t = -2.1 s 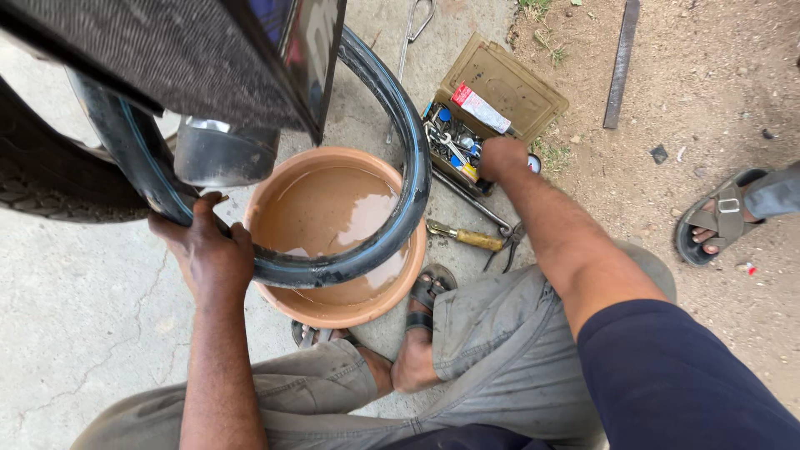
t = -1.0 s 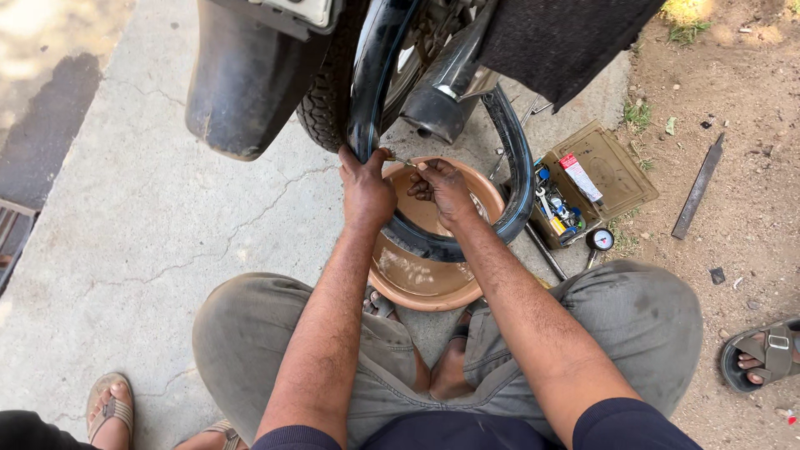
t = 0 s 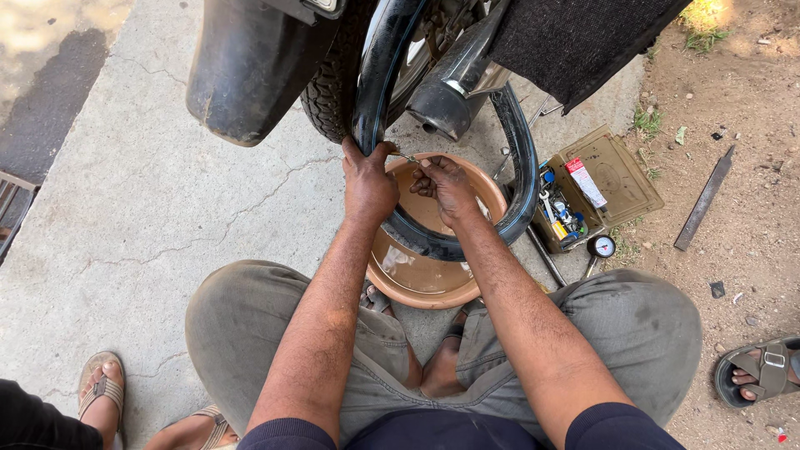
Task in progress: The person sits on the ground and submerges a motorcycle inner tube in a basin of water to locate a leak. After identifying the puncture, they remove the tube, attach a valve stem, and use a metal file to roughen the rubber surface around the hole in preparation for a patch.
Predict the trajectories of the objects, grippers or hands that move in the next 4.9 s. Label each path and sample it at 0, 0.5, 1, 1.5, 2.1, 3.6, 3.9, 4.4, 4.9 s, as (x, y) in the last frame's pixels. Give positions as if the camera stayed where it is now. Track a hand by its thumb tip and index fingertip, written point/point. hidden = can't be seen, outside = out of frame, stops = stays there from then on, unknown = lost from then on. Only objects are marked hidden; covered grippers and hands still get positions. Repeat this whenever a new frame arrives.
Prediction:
black rubber inner tube: (410, 234) (409, 234) (410, 232) (410, 231) (411, 233) (439, 221) (431, 219) (419, 225) (418, 227)
small metal valve key: (414, 160) (412, 155) (406, 155) (405, 153) (401, 161) (431, 150) (426, 156) (411, 162) (414, 162)
left hand: (385, 179)/(394, 147) (382, 180)/(392, 148) (384, 180)/(390, 146) (385, 176)/(388, 144) (392, 162)/(387, 146) (416, 152)/(415, 139) (420, 167)/(408, 143) (397, 159)/(396, 149) (400, 161)/(399, 151)
right hand: (423, 162)/(421, 165) (422, 156)/(420, 164) (413, 156)/(416, 159) (411, 159)/(417, 152) (412, 163)/(411, 156) (434, 154)/(435, 148) (425, 158)/(430, 152) (411, 167)/(417, 159) (420, 163)/(418, 159)

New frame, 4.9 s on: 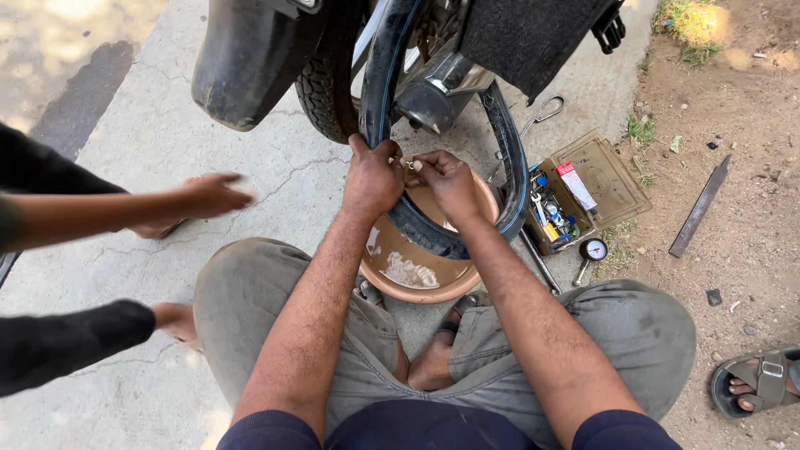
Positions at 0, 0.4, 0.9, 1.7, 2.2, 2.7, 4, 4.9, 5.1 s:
right hand: (417, 165)/(416, 162) (415, 169)/(416, 166) (417, 161)/(415, 170) (414, 162)/(416, 156) (411, 161)/(417, 164) (435, 156)/(432, 173) (425, 163)/(425, 166) (431, 161)/(430, 179) (425, 167)/(428, 173)

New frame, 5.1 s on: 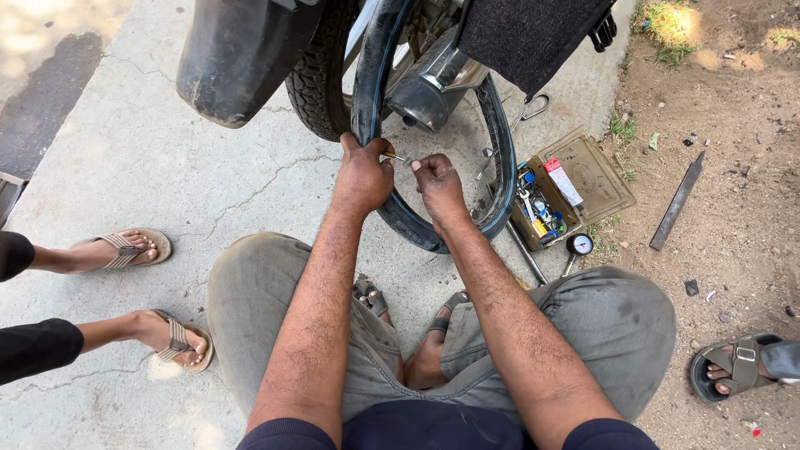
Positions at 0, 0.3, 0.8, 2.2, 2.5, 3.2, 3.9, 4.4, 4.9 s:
black rubber inner tube: (404, 221) (402, 222) (402, 218) hidden (371, 201) (390, 143) (374, 238) (373, 219) (374, 231)
small metal valve key: (408, 160) (409, 163) (432, 180) hidden hidden hidden hidden hidden hidden
left hand: (387, 163)/(387, 150) (387, 167)/(388, 150) (371, 165)/(381, 148) unknown
right hand: (414, 164)/(416, 169) (417, 166)/(418, 158) (439, 163)/(434, 166) (370, 228)/(377, 186) (368, 251)/(371, 234) (435, 106)/(412, 121) (443, 246)/(446, 243) (436, 241)/(433, 232) (330, 188)/(324, 150)

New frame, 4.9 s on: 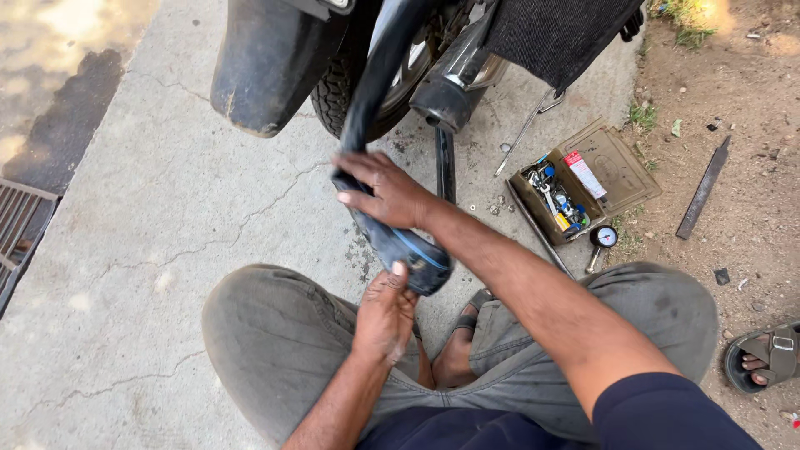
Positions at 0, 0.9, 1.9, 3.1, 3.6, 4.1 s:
black rubber inner tube: (390, 238) (399, 161) (399, 163) (366, 150) (409, 170) (418, 170)
thin small stick: hidden (435, 163) (473, 204) hidden hidden hidden
left hand: (396, 261)/(409, 263) (402, 167)/(419, 171) (390, 169)/(416, 170) (400, 174)/(413, 184) (381, 171)/(407, 174) (390, 167)/(413, 168)
right hand: (345, 195)/(337, 157) (452, 176)/(453, 160) (481, 194)/(482, 185) (380, 141)/(384, 113) (570, 193)/(589, 182) (566, 254)/(573, 249)

